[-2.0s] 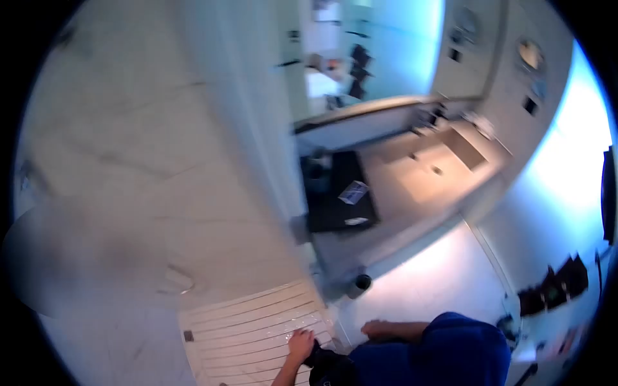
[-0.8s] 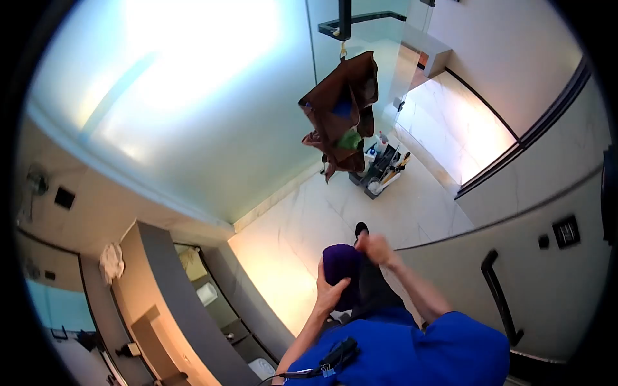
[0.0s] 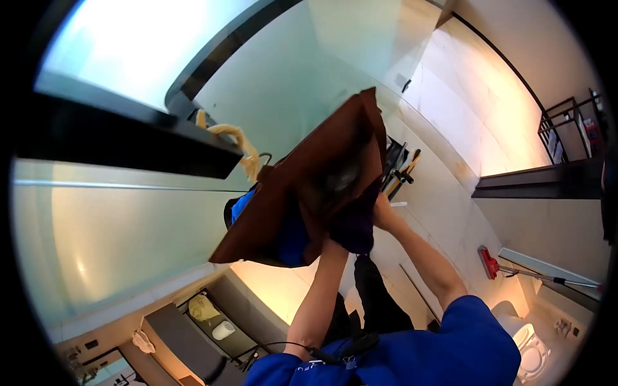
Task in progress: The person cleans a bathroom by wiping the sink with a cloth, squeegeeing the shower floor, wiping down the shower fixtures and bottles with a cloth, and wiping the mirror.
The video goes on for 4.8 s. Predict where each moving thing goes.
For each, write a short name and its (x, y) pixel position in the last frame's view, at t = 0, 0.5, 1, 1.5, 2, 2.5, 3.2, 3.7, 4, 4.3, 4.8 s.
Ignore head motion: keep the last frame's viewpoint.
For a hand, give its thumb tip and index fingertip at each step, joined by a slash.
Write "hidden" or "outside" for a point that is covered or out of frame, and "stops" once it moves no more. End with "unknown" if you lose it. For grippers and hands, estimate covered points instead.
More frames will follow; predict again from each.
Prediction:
purple cloth: (353, 230) (367, 204) hidden hidden hidden hidden hidden hidden hidden hidden hidden
beige cloth: hidden (362, 228) (364, 268) (240, 344) (220, 384) outside outside (208, 358) outside outside outside
left hand: (342, 199)/(350, 193) (340, 182)/(350, 179) (345, 254)/(357, 247) (218, 347)/(221, 339) outside outside outside (223, 374)/(223, 372) outside outside outside
right hand: (357, 209)/(357, 200) (374, 241)/(370, 239) (369, 262)/(371, 252) (249, 339)/(239, 329) (208, 359)/(207, 357) (202, 352)/(202, 353) outside (210, 356)/(210, 352) outside outside outside

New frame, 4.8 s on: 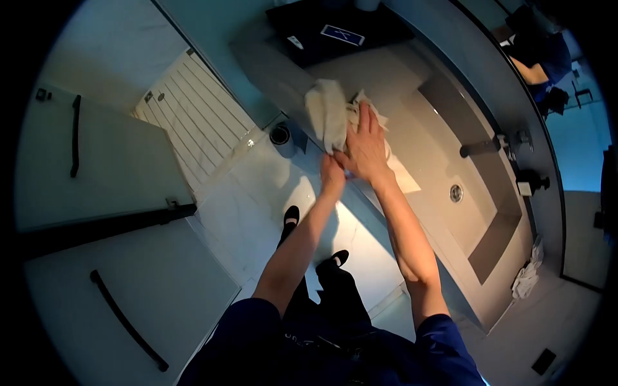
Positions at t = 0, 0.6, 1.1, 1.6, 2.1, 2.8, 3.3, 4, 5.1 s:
beige cloth: (343, 118) (336, 154) (377, 84) (442, 111) (431, 115) (456, 225) (472, 250) (411, 135) (470, 220)
left hand: (340, 153)/(346, 152) (291, 170)/(295, 171) (313, 109)/(311, 97) (364, 107)/(358, 94) (361, 112)/(361, 98) (366, 111)/(364, 100) (365, 113)/(367, 101) (363, 113)/(360, 98) (365, 113)/(365, 99)
right hand: (347, 154)/(345, 126) (341, 175)/(336, 170) (395, 101)/(384, 80) (444, 115)/(446, 113) (422, 127)/(419, 119) (439, 234)/(438, 225) (458, 260)/(455, 257) (408, 143)/(406, 135) (473, 223)/(466, 217)

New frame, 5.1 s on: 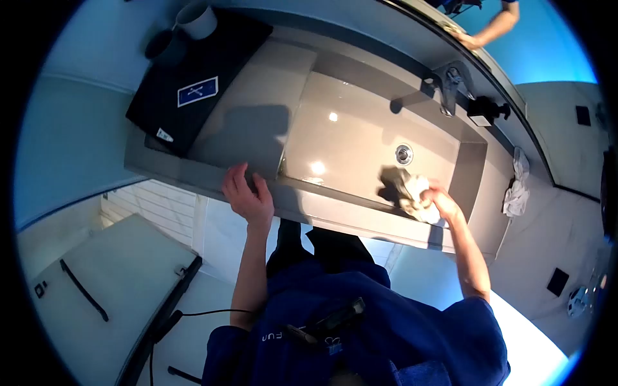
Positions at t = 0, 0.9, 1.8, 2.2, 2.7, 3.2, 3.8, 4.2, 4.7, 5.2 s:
beige cloth: (417, 195) (431, 196) stops
black tray: (196, 82) (196, 82) (211, 98) (224, 98) (222, 82) stops
dark teal cup: (165, 48) (165, 48) (165, 48) (165, 48) (165, 48) (180, 34) stops
white cup: (197, 20) (197, 20) (197, 20) (197, 20) (197, 20) (231, 41) (218, 38) stops
blue packet with white border: (198, 92) (198, 92) (198, 92) (198, 92) (198, 92) (198, 92) (218, 97) (220, 97) (212, 101) (211, 99)
small white toothpaste tube: (164, 135) (164, 135) (164, 135) (164, 135) hidden hidden (182, 93) (174, 105) (167, 109) (163, 107)
left hand: (255, 176)/(246, 165) (200, 188)/(186, 183) (152, 122)/(151, 129) (160, 93)/(156, 98) (181, 61)/(168, 42) (188, 47)/(171, 14) (175, 98)/(175, 89) (160, 109)/(170, 99) (163, 118)/(163, 104) (161, 117)/(160, 101)
right hand: (422, 196)/(414, 190) (412, 172)/(414, 164) (286, 58)/(291, 58) (302, 115)/(306, 123) (281, 93)/(298, 86) (221, 54)/(242, 32) (208, 115)/(204, 103) (209, 116)/(207, 103) (208, 118)/(204, 106) (418, 188)/(433, 176)

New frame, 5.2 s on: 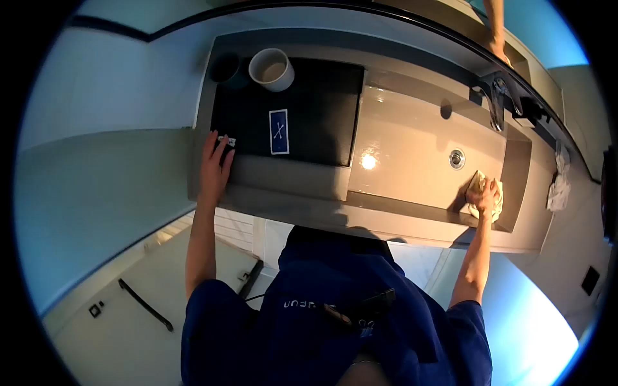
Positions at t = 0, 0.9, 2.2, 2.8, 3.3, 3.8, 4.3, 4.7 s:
beige cloth: (484, 197) (417, 195) (129, 280) (88, 241) (85, 224) (84, 211) (89, 204) (94, 198)
left hand: (231, 152)/(227, 138) (320, 187)/(296, 139) (129, 278)/(132, 276) (93, 217)/(93, 210) (100, 203)/(104, 197) (89, 204)/(91, 195) (100, 202)/(105, 201) (100, 182)/(105, 188)
right hand: (472, 190)/(484, 178) (426, 222)/(431, 202) (127, 261)/(126, 258) (86, 239)/(83, 238) (91, 227)/(92, 224) (80, 199)/(80, 198) (87, 222)/(87, 219) (99, 221)/(100, 216)

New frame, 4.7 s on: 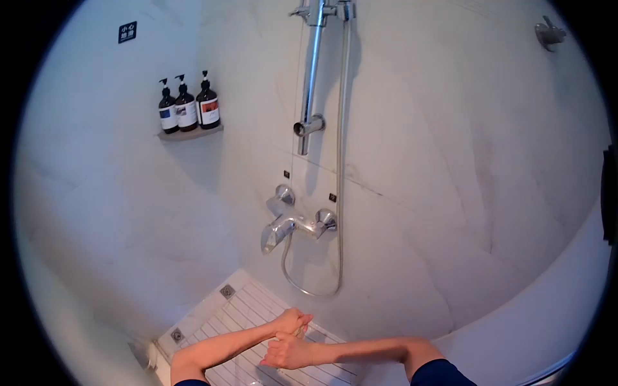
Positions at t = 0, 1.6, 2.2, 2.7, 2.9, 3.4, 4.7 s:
beige cloth: (297, 331) hidden hidden hidden hidden hidden (589, 286)

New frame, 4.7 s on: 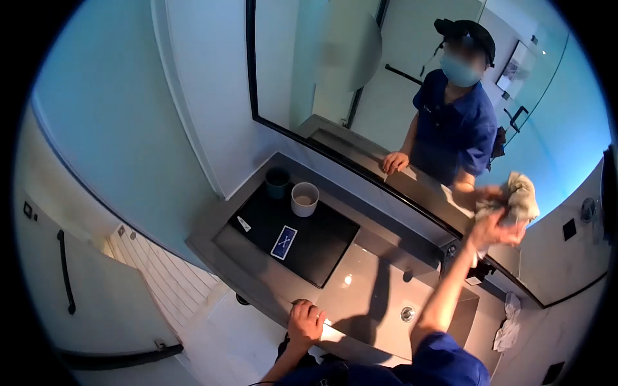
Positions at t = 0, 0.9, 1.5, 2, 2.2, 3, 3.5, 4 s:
beige cloth: (517, 203) (556, 292) (374, 153) (545, 295) (507, 300) (491, 379) outside outside
crumpled white cloth: (507, 329) (507, 329) (507, 329) (507, 329) (507, 329) (486, 364) outside hidden
left hand: (323, 313)/(317, 309) (326, 314)/(322, 313) (317, 313)/(312, 306) (338, 318)/(333, 312) (411, 314)/(414, 306) (487, 372)/(493, 359) outside unknown
right hand: (490, 198)/(507, 203) (552, 288)/(548, 292) (374, 145)/(368, 129) (540, 293)/(547, 299) (504, 308)/(515, 301) (483, 382)/(493, 378) outside outside

